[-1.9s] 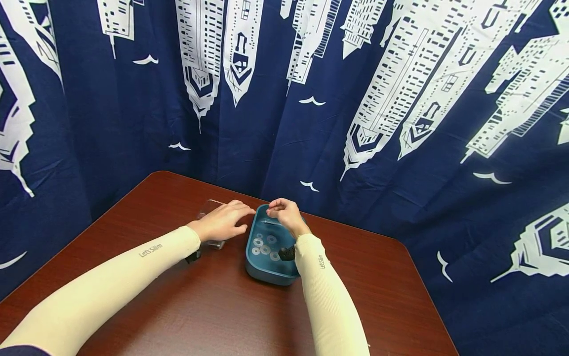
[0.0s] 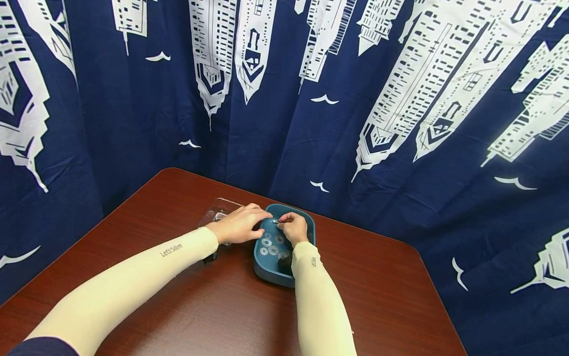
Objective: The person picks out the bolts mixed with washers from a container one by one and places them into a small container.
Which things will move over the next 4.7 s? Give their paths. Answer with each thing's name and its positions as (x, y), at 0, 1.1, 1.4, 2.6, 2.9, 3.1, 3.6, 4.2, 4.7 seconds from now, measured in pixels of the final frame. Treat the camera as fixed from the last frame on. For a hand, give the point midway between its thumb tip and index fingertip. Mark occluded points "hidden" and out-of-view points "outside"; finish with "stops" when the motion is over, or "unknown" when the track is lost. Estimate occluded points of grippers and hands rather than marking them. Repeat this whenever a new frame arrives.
small silver bolt: (275, 222) (276, 224) (276, 225) (274, 228) (274, 227) (274, 227) (276, 226) (278, 218) (275, 208)
right hand: (285, 223) (286, 224) (286, 224) (280, 224) (280, 224) (280, 223) (282, 221) (284, 214) (282, 206)

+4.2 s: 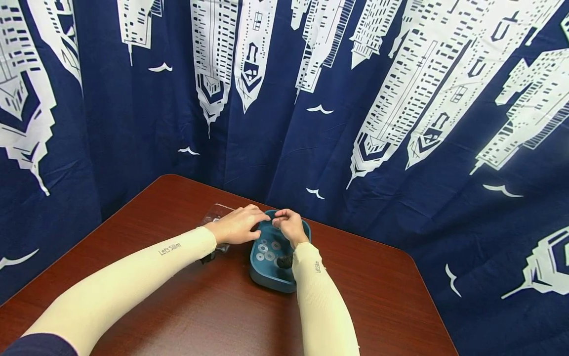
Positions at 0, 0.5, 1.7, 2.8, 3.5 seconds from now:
small silver bolt: (274, 222) (271, 213) (256, 204) (240, 202) (233, 205)
left hand: (271, 226) (264, 220) (236, 210) (217, 213) (217, 218)
right hand: (280, 219) (278, 211) (262, 202) (247, 201) (240, 204)

